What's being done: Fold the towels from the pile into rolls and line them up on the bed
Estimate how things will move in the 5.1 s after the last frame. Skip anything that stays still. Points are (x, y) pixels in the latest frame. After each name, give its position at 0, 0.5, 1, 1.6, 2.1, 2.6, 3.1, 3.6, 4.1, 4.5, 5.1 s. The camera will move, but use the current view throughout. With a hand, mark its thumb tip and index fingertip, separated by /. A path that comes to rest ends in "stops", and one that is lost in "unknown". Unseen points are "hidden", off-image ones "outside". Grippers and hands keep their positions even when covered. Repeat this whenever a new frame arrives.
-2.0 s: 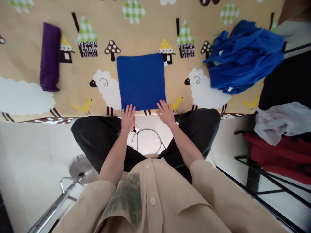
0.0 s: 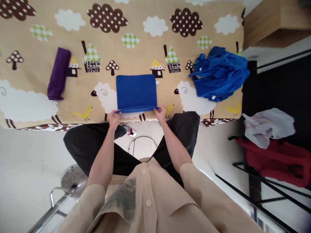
blue towel: (137, 93) (136, 97) (137, 97) (137, 97) (137, 96) (137, 96) (138, 96) (138, 94) (138, 99) stops
left hand: (121, 112)/(120, 111) (120, 112)/(119, 113) (120, 112)/(118, 113) (126, 116)/(127, 111) (122, 120)/(124, 114) (124, 124)/(124, 124) (121, 118)/(126, 110) (120, 110)/(119, 109) (120, 108)/(119, 111) (119, 111)/(119, 112) (125, 117)/(127, 109)
right hand: (153, 108)/(154, 107) (156, 110)/(157, 109) (156, 109)/(157, 109) (148, 115)/(145, 109) (155, 115)/(151, 106) (155, 114)/(152, 105) (156, 114)/(150, 108) (153, 105)/(154, 104) (155, 106)/(156, 108) (158, 109)/(162, 110) (152, 114)/(151, 108)

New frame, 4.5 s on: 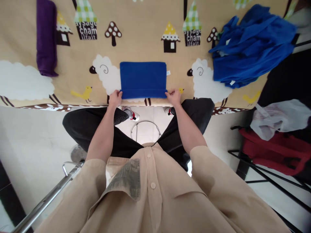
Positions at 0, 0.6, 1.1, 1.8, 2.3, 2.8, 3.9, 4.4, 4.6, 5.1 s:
blue towel: (143, 80) (142, 80) (143, 79) (143, 87) (142, 89) (142, 89) (144, 88) (145, 93) stops
left hand: (121, 92)/(121, 94) (128, 100)/(130, 91) (124, 95)/(129, 91) (120, 92)/(120, 91) (121, 97)/(121, 97) (130, 102)/(131, 96) (123, 93)/(122, 92) (124, 96)/(123, 96) (124, 95)/(124, 96) (129, 97)/(128, 102)
right hand: (165, 92)/(169, 93) (159, 97)/(157, 91) (163, 94)/(158, 90) (163, 89)/(163, 87) (164, 92)/(163, 90) (160, 94)/(157, 90) (163, 87)/(166, 81) (164, 88)/(168, 85) (164, 87)/(167, 85) (167, 95)/(168, 87)

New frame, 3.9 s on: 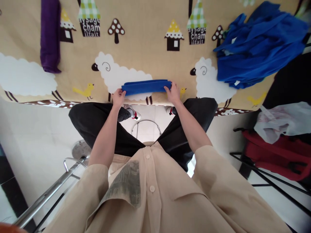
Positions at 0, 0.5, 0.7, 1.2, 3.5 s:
blue towel: (146, 87) (147, 91) (147, 91) (148, 92) (47, 51)
left hand: (124, 91)/(124, 90) (126, 94)/(125, 94) (126, 93)/(125, 94) (131, 96)/(129, 100) (33, 53)/(6, 36)
right hand: (166, 86)/(168, 80) (166, 87)/(171, 85) (166, 86)/(170, 84) (168, 94)/(170, 86) (74, 83)/(74, 65)

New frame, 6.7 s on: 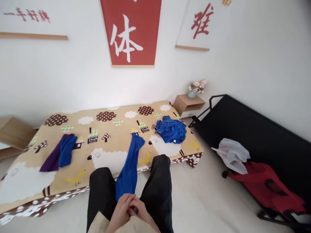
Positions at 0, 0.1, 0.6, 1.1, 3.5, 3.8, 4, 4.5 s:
blue towel: (129, 168) (128, 171) (123, 189) (117, 189) (111, 164) (95, 155) (101, 151) (105, 141)
left hand: (126, 205)/(134, 194) (132, 206)/(140, 196) (104, 202)/(109, 190) (113, 204)/(114, 201) unknown
right hand: (128, 207)/(128, 207) (135, 208)/(134, 208) (136, 201)/(136, 202) (132, 204)/(130, 189) (177, 141)/(177, 141) (174, 136)/(175, 137) (170, 136)/(171, 137) (153, 125)/(153, 125)

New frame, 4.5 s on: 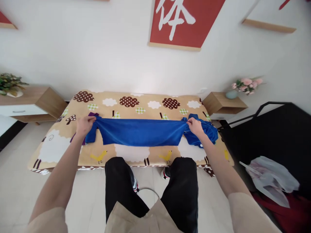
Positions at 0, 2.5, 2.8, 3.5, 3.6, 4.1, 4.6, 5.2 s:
blue towel: (141, 132) (143, 144) stops
left hand: (95, 117)/(94, 118) (111, 126)/(109, 126) unknown

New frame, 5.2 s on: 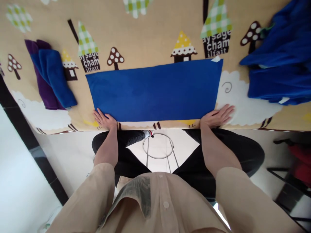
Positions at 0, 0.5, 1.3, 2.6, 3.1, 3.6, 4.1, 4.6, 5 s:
blue towel: (151, 93) (151, 93) (151, 93) (144, 91) (149, 87) (124, 66) (55, 61) (100, 80) (142, 98)
left hand: (106, 115)/(96, 109) (108, 113)/(98, 107) (156, 122)/(158, 122) (156, 123)/(158, 124) (146, 133)/(152, 134) (19, 157)/(13, 135) unknown
right hand: (218, 111)/(229, 103) (216, 110)/(228, 103) (217, 111)/(228, 104) (146, 69)/(153, 64) (145, 55)/(155, 46) unknown

